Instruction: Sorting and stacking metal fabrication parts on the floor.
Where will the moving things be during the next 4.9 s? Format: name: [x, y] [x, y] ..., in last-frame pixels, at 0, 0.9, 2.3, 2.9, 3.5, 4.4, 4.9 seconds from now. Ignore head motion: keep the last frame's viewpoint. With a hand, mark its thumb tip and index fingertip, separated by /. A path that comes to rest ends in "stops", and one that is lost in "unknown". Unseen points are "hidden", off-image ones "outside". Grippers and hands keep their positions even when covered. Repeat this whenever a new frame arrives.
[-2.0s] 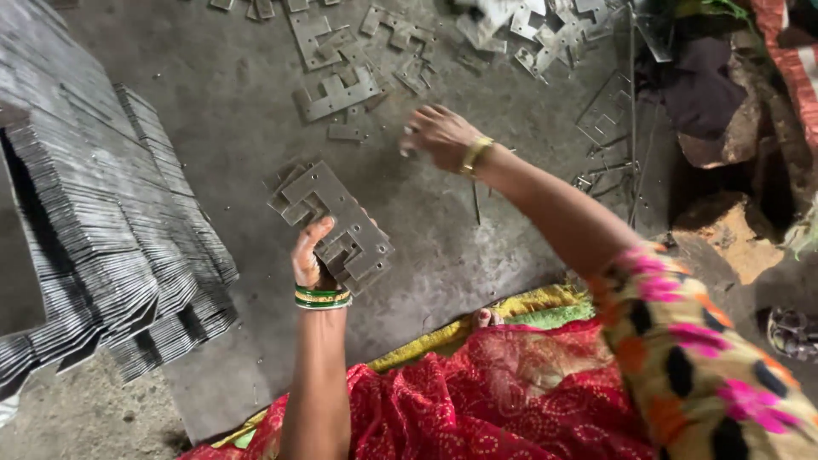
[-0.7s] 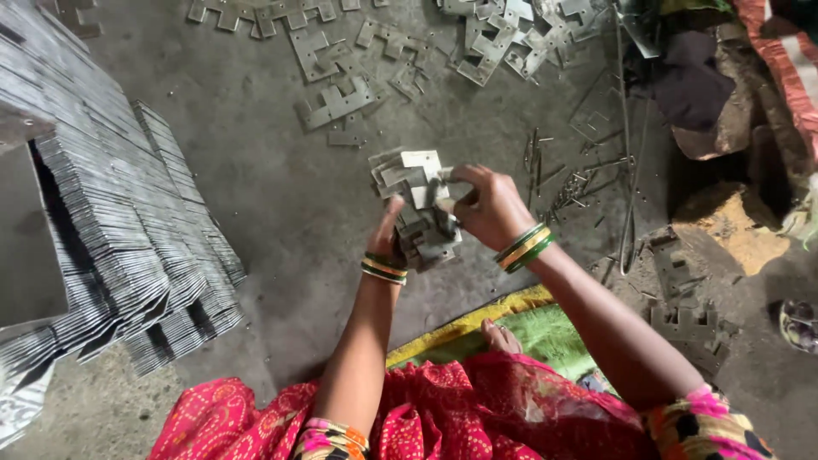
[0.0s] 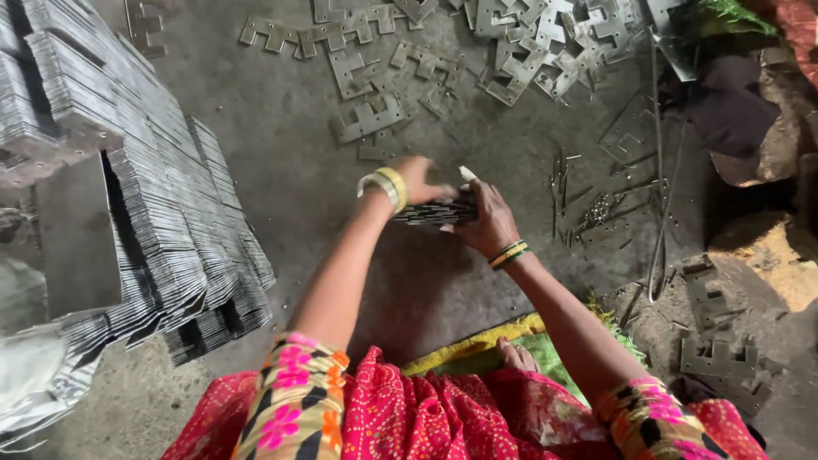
thick bundle of E-shaped metal plates: [435, 208] [437, 196] outside outside outside outside outside
left hand: [449, 195]/[432, 173] [374, 167]/[399, 149] [69, 322]/[32, 319] [64, 322]/[33, 338] [75, 324]/[30, 351] outside outside
right hand: [448, 226]/[469, 175] [445, 225]/[471, 162] [36, 247]/outside [6, 212]/outside [12, 216]/outside outside outside

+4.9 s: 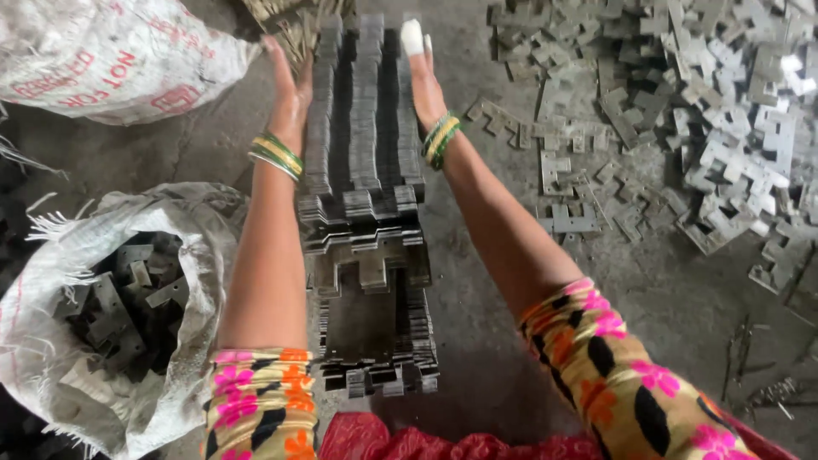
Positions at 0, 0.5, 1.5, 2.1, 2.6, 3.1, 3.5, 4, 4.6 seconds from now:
left hand: [268, 56]/[271, 39] [222, 222]/[246, 201] [249, 306]/[288, 291] [251, 310]/[292, 302] [360, 369]/[343, 348] [394, 387]/[333, 317] [397, 374]/[336, 299] [396, 366]/[335, 298] [395, 363]/[330, 301]
right hand: [415, 48]/[427, 37] [451, 189]/[431, 174] [528, 199]/[509, 207] [508, 202]/[494, 206] [462, 156]/[456, 157] [385, 115]/[364, 116] [318, 143]/[306, 146] [366, 179]/[349, 177] [361, 162]/[346, 157]

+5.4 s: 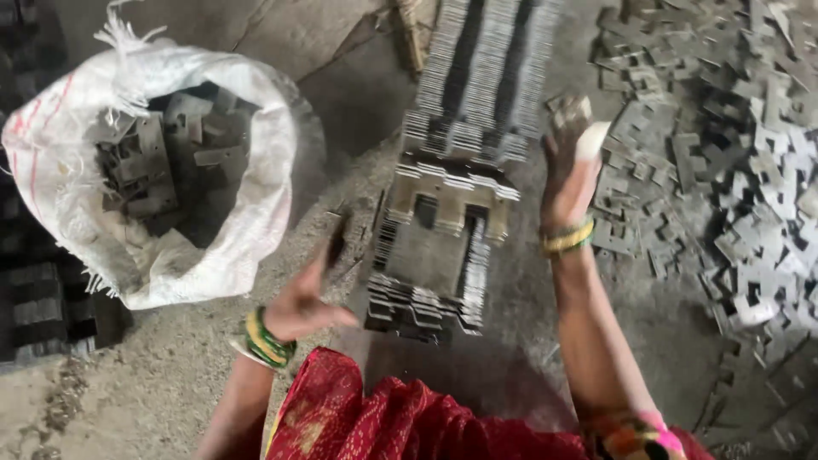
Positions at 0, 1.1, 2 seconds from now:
left hand: [369, 329]/[351, 214] [422, 119]/[401, 70] [453, 195]/[465, 136]
right hand: [587, 141]/[584, 110] [451, 164]/[530, 114] outside

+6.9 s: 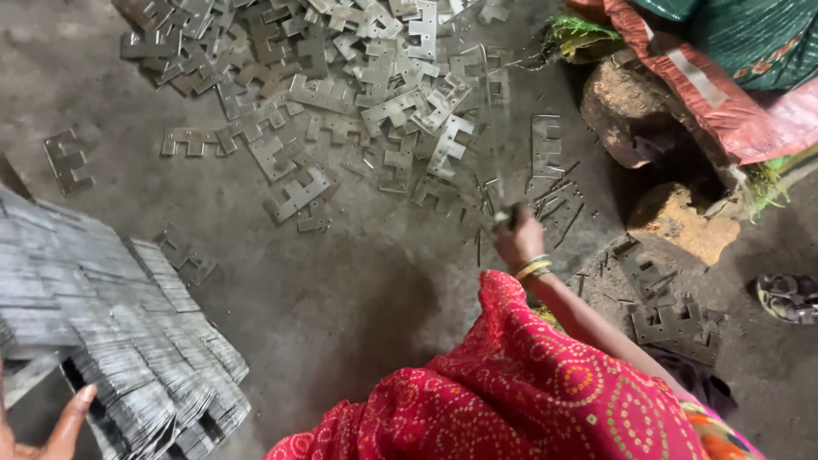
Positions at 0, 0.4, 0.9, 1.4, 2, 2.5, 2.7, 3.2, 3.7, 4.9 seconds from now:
V-shaped metal rod rake: [492, 160] [489, 143] [583, 212] [467, 210] [446, 203] [460, 159] [399, 103] outside outside [353, 49]
left hand: [92, 393]/[9, 374] [105, 388]/[35, 371] [114, 371]/[122, 369] [122, 363]/[133, 377] [114, 375]/[125, 389] [79, 385]/[2, 370] [74, 387]/outside [77, 376]/outside [114, 391]/[21, 367] [95, 378]/outside
right hand: [502, 220]/[509, 212] [523, 237]/[530, 199] [595, 277]/[608, 241] [596, 276]/[590, 284] [604, 261]/[594, 262] [531, 217]/[523, 187] [484, 205]/[482, 166] [415, 63]/[409, 43] [371, 47]/[378, 34] [397, 122]/[401, 115]

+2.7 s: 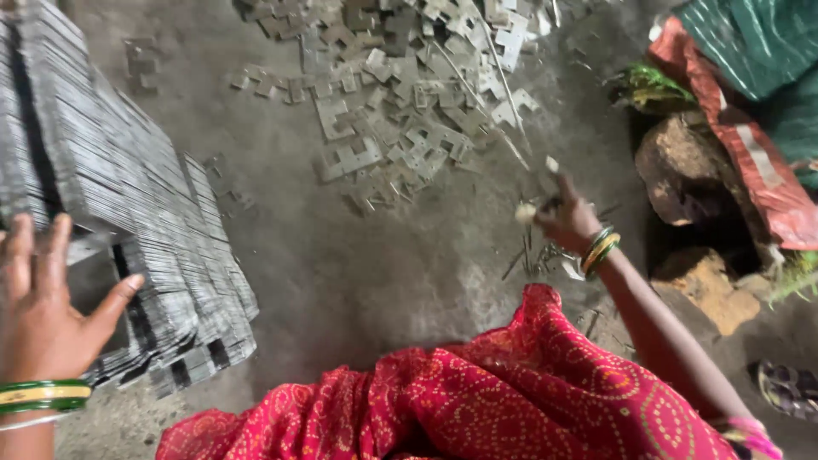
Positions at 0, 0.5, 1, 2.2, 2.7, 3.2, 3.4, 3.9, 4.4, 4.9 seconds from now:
V-shaped metal rod rake: [492, 102] outside outside [441, 18] [437, 138] [469, 200] [545, 195] [557, 134] [540, 208] [475, 129]
heap of loose metal plates: [428, 77] [428, 77] [428, 77] [428, 77] [439, 145] [460, 201] [483, 194] [483, 194] [474, 200] [453, 187]
left hand: [138, 281]/[56, 217] [139, 273]/[59, 210] [155, 298]/[77, 249] [156, 279]/[74, 211] [138, 283]/[47, 213] [157, 278]/[75, 211] [289, 277]/[265, 215] [428, 315]/[410, 260] [442, 313]/[417, 260] [445, 317]/[417, 263]
right hand: [539, 221]/[548, 184] [506, 70]/[505, 50] [464, 43]/[473, 33] [465, 121]/[469, 116] [469, 237]/[470, 212] [503, 301]/[509, 267] [541, 254]/[547, 226] [531, 221]/[557, 195] [531, 306]/[546, 269] [506, 203]/[510, 181]

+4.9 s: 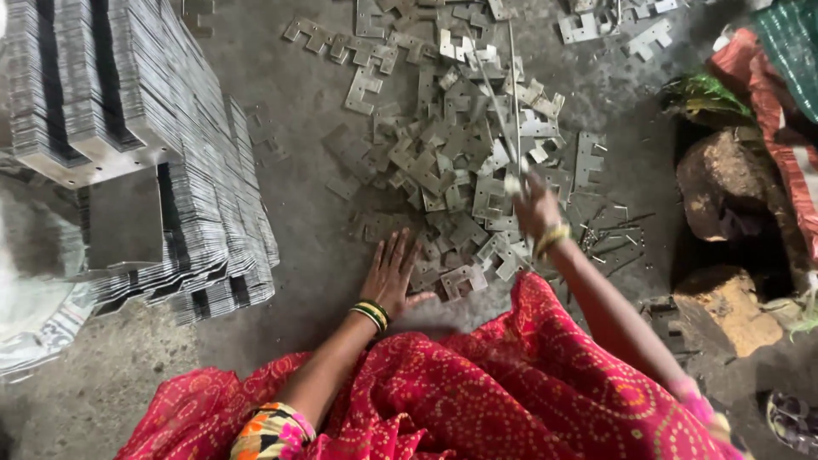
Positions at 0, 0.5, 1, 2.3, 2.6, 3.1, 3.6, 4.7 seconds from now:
V-shaped metal rod rake: [505, 109] [560, 163] [599, 169] stops
small handful of E-shaped metal plates: hidden hidden hidden [403, 192] [405, 202] [412, 202] [414, 208] [383, 209]
heap of loose metal plates: [467, 172] [481, 183] [486, 175] stops
left hand: [433, 297]/[417, 240] [435, 267]/[419, 222] [414, 172]/[370, 161] [407, 185]/[406, 185] [405, 194]/[397, 201] [397, 183]/[419, 182] [402, 185]/[422, 190] [379, 195]/[388, 193]
right hand: [516, 198]/[524, 177] [553, 266]/[571, 239] [516, 198]/[515, 168] [467, 157]/[470, 121] [471, 157]/[446, 135] [467, 158]/[444, 148] [482, 182]/[459, 171] [451, 194]/[451, 183]

